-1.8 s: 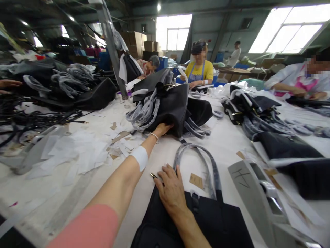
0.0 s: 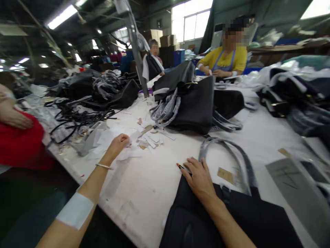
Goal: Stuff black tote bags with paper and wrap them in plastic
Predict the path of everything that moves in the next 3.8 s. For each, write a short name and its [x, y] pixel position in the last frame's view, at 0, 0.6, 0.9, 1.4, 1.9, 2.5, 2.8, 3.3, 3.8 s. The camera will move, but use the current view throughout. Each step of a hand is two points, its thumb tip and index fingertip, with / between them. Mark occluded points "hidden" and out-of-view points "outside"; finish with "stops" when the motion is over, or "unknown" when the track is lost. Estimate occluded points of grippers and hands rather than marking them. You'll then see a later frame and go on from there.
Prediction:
black tote bag with wrapped handles: [227, 220] [227, 220] [227, 220] [227, 220] [227, 220] [227, 220] outside outside [221, 241]
left hand: [133, 140]/[131, 140] [190, 151]/[185, 157] [175, 146]/[172, 152] [181, 161]/[180, 161] [191, 173]/[189, 172] [198, 181]/[198, 175] [203, 198]/[202, 194] [187, 209]/[177, 205] [223, 204]/[228, 196]
right hand: [184, 169]/[184, 165] [188, 164]/[187, 157] [193, 163]/[190, 157] [210, 156]/[211, 153] [210, 153]/[212, 152] [232, 193]/[226, 182] outside outside outside

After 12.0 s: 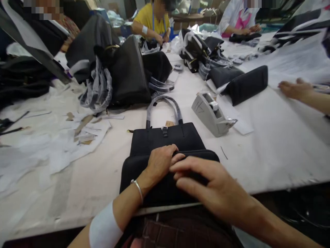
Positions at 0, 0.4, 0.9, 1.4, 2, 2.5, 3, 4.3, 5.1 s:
black tote bag with wrapped handles: [169, 160] [168, 160] [164, 155] [170, 162] [169, 163] [169, 166] [164, 152] stops
left hand: [183, 155]/[177, 152] [165, 167]/[158, 158] [141, 191]/[137, 176] [137, 164]/[132, 164] [131, 159]/[128, 155] [162, 173]/[157, 154] [163, 166]/[162, 150] [204, 142]/[198, 137] [195, 138]/[197, 140]
right hand: [176, 188]/[168, 177] [210, 166]/[207, 153] unknown

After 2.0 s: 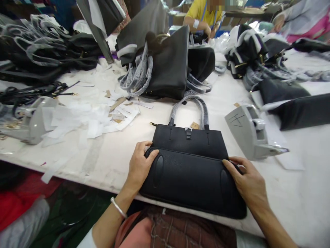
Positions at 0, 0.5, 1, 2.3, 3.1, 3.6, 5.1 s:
black tote bag with wrapped handles: [191, 167] [190, 168] [186, 155] stops
white foam sheet: [289, 158] [289, 158] [289, 158] [289, 158] [289, 158] [289, 158] [230, 127]
left hand: [155, 149]/[152, 143] [182, 173]/[180, 153] [184, 167]/[186, 151] [233, 159]/[227, 151] [225, 151]/[227, 154] [229, 151]/[230, 154] [234, 154]/[232, 157]
right hand: [225, 160]/[229, 160] [226, 163]/[230, 155] [188, 159]/[189, 145] [255, 168]/[241, 164] [326, 176]/[313, 154] [309, 165]/[285, 153] [227, 142]/[223, 141]

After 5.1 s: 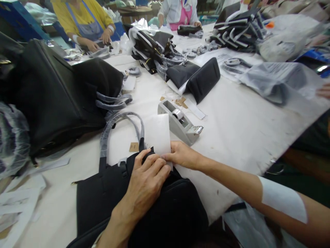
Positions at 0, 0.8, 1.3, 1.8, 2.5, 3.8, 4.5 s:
white foam sheet: [159, 136] [156, 151] [160, 150] [176, 169] [207, 205] hidden hidden
left hand: [169, 170]/[171, 171] [167, 165]/[167, 166] [167, 162]/[168, 164] [168, 159]/[168, 154] [166, 155]/[166, 155] [164, 152]/[163, 151] [170, 149]/[170, 149]
right hand: [161, 157]/[160, 155] [167, 166]/[173, 163] [163, 169]/[170, 167] [192, 175]/[190, 171] [217, 218]/[203, 200] [187, 211]/[193, 210] [196, 173]/[196, 161]

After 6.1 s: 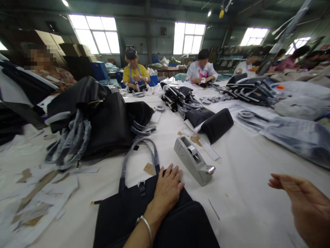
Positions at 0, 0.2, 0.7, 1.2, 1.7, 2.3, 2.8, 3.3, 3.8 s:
white foam sheet: [156, 117] [156, 117] [154, 122] [159, 112] [158, 143] outside [28, 243] [106, 187] [63, 212]
left hand: [183, 182]/[183, 171] [184, 182]/[183, 170] [189, 185]/[185, 172] [183, 172]/[184, 169] [144, 170]/[134, 154] outside [12, 243]/[36, 224] [95, 218]/[100, 216] [67, 241]/[81, 227]
right hand: [269, 173]/[264, 171] [202, 143]/[198, 143] [149, 125]/[150, 123] [162, 110]/[161, 109] [148, 125]/[148, 111] [88, 223]/[91, 210] [93, 211]/[96, 209] [97, 203]/[95, 199] [97, 204]/[97, 197]

